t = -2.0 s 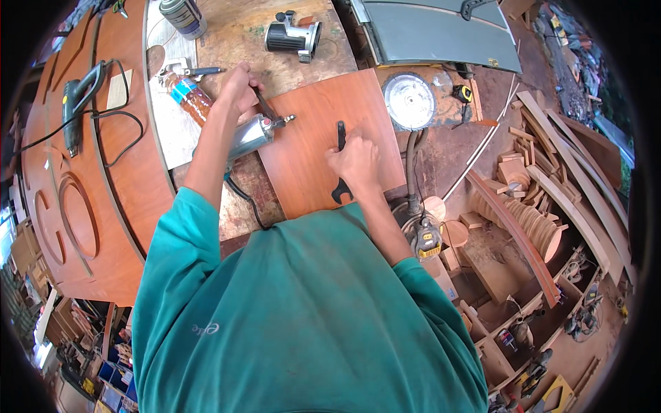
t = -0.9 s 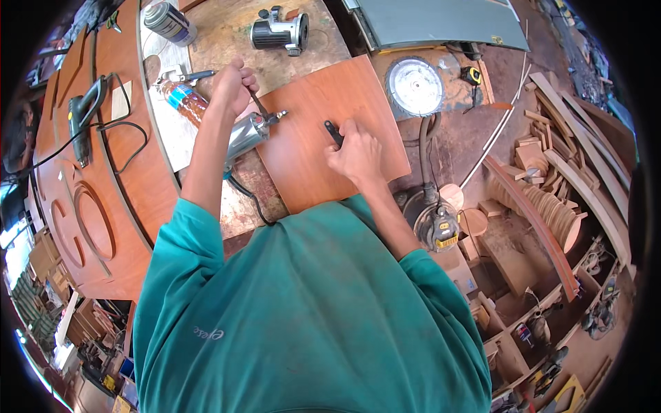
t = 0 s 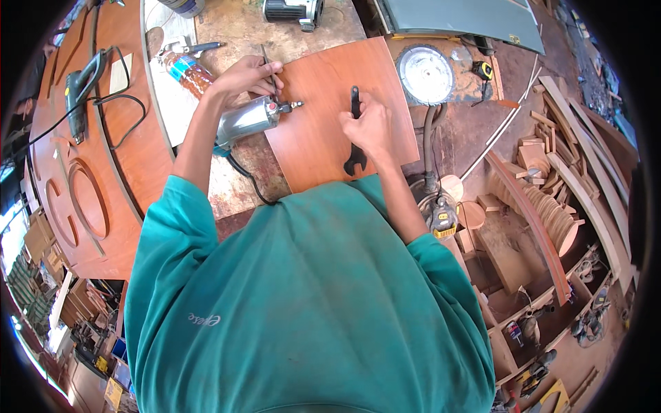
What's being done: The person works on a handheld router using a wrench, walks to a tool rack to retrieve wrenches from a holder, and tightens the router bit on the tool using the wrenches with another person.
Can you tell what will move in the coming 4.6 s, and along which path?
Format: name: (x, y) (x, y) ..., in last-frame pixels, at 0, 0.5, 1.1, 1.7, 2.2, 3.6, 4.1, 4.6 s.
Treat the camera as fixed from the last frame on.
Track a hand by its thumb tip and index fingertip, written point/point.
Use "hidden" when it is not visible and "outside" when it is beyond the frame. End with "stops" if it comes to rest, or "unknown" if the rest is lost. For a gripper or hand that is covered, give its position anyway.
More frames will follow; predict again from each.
teal and silver handheld router: (247, 121) (247, 121) (247, 121) (242, 121) (236, 132) (238, 120) (232, 123) (229, 129)
large black wrench: (355, 130) (310, 50) (287, 41) (306, 64) (305, 74) (300, 50) (296, 57) (288, 68)
small thin dark wrench: (271, 75) (263, 68) (274, 82) (284, 85) (278, 93) (272, 69) (273, 72) (277, 77)
left hand: (282, 60)/(275, 70) (273, 58)/(270, 62) (280, 63)/(273, 59) (266, 131)/(266, 96) (258, 146)/(259, 107) (276, 70)/(275, 75) (279, 73)/(277, 79) (281, 79)/(282, 76)
right hand: (350, 112)/(356, 107) (264, 45)/(278, 44) (256, 36)/(275, 44) (263, 47)/(276, 60) (254, 55)/(270, 70) outside/(282, 24) (278, 2)/(278, 23) (272, 18)/(273, 38)

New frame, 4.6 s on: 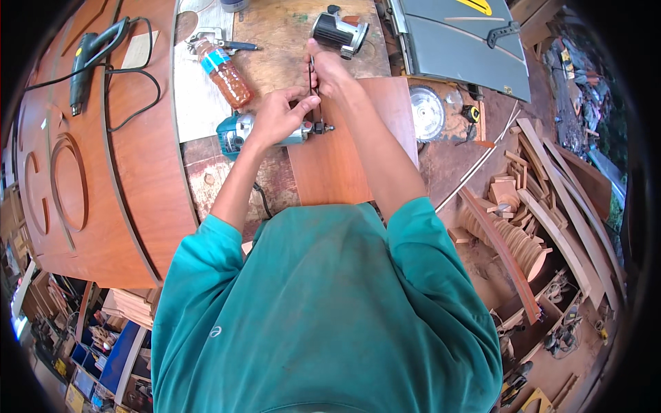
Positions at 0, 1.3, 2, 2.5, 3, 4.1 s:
large black wrench: (316, 88) (313, 94) (299, 90) (326, 94) (317, 98) (327, 99)
small thin dark wrench: (311, 94) (304, 96) (299, 98) (303, 103) (305, 111) (316, 100)
left hand: (317, 97)/(314, 95) (313, 101)/(308, 107) (306, 102)/(298, 100) (310, 105)/(303, 101) (310, 106)/(308, 100) (319, 87)/(317, 95)
right hand: (313, 37)/(309, 56) (315, 41)/(311, 55) (299, 49)/(291, 68) (319, 69)/(323, 84) (309, 71)/(316, 85) (343, 42)/(332, 62)

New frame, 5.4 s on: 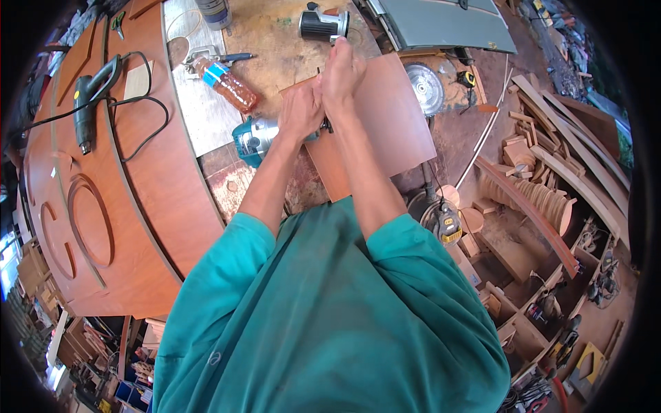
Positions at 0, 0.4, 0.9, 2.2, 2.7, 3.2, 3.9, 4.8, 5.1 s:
left hand: (322, 78)/(322, 87) (315, 56)/(324, 72) (326, 57)/(333, 77) (319, 50)/(324, 71) (323, 51)/(331, 74) (316, 52)/(325, 66) (321, 52)/(326, 66) (323, 81)/(334, 93) (325, 77)/(328, 97)
right hand: (341, 37)/(331, 57) (338, 34)/(326, 53) (349, 42)/(338, 59) (338, 40)/(326, 51) (347, 39)/(335, 53) (331, 47)/(318, 56) (339, 45)/(323, 55) (329, 54)/(320, 59) (335, 56)/(326, 61)

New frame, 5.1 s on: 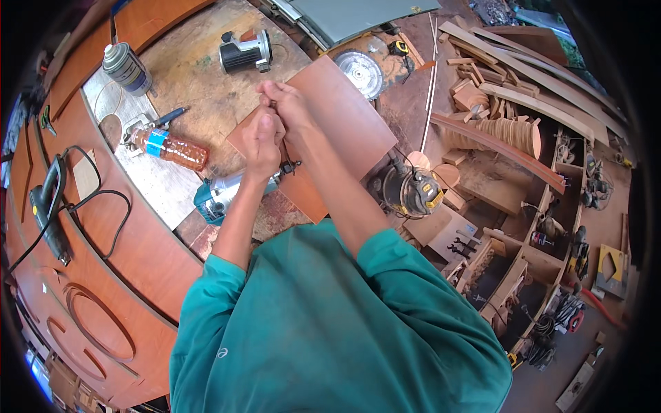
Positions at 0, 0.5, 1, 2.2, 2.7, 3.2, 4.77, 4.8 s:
large black wrench: (279, 131) (277, 132) (272, 122) (269, 131) (276, 134) (282, 136) (284, 147) (283, 146)
left hand: (263, 112)/(273, 130) (262, 113)/(270, 130) (261, 118)/(271, 132) (258, 118)/(268, 130) (267, 113)/(275, 131) (284, 125)/(289, 139) (296, 130)/(272, 118) (295, 130)/(277, 120)
right hand: (264, 81)/(257, 89) (263, 78)/(258, 86) (261, 69)/(254, 77) (250, 77)/(243, 88) (263, 83)/(262, 94) (265, 113)/(278, 120) (283, 167)/(280, 160) (284, 168)/(280, 159)

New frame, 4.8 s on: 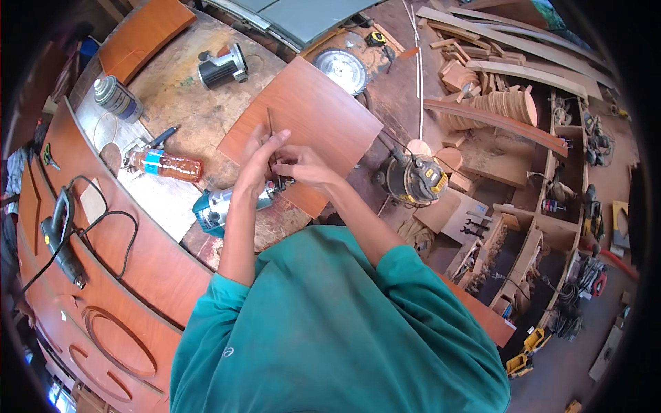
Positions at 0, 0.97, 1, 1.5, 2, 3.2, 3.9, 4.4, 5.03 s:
large black wrench: (273, 147) (267, 142) (269, 142) (257, 141) (251, 143) (275, 164) (279, 177) (276, 172) (270, 159)
small thin dark wrench: hidden hidden hidden (257, 165) (261, 187) (276, 196) (281, 204) (282, 201) hidden
left hand: (279, 129)/(264, 124) (284, 176)/(281, 140) (285, 176)/(281, 140) (279, 177)/(270, 146) (276, 189)/(270, 179) (278, 209)/(270, 169) (278, 216)/(274, 184) (284, 213)/(277, 180) (300, 187)/(269, 162)
right hand: (276, 167)/(272, 160) (264, 145)/(261, 122) (268, 133)/(262, 120) (244, 111)/(248, 118) (241, 121)/(241, 121) (268, 212)/(273, 137) (271, 215)/(275, 141) (273, 218)/(279, 138) (249, 95)/(249, 118)

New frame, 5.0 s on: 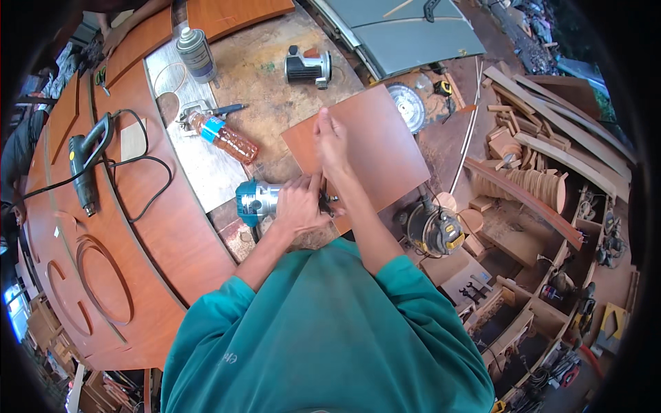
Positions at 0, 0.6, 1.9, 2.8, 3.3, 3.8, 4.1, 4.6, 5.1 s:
teal and silver handheld router: (276, 201) (269, 199) (270, 159) (273, 184) (266, 185) (266, 199) (259, 200) (264, 199) (262, 205)
large black wrench: (323, 170) hidden hidden hidden hidden hidden hidden (291, 155) hidden
left hand: (340, 206)/(320, 173) (306, 153)/(307, 153) (267, 193)/(296, 182) (326, 234)/(315, 214) (330, 181)/(315, 192) (295, 169)/(301, 179) (298, 170)/(304, 180) (310, 182)/(303, 183) (291, 176)/(296, 196)
right hand: (325, 106)/(317, 126) (279, 87)/(273, 109) (299, 152)/(310, 168) (308, 158)/(316, 172) (275, 105)/(279, 124) (267, 100)/(264, 123) (265, 105)/(262, 126) (264, 91)/(260, 113) (264, 96)/(261, 117)

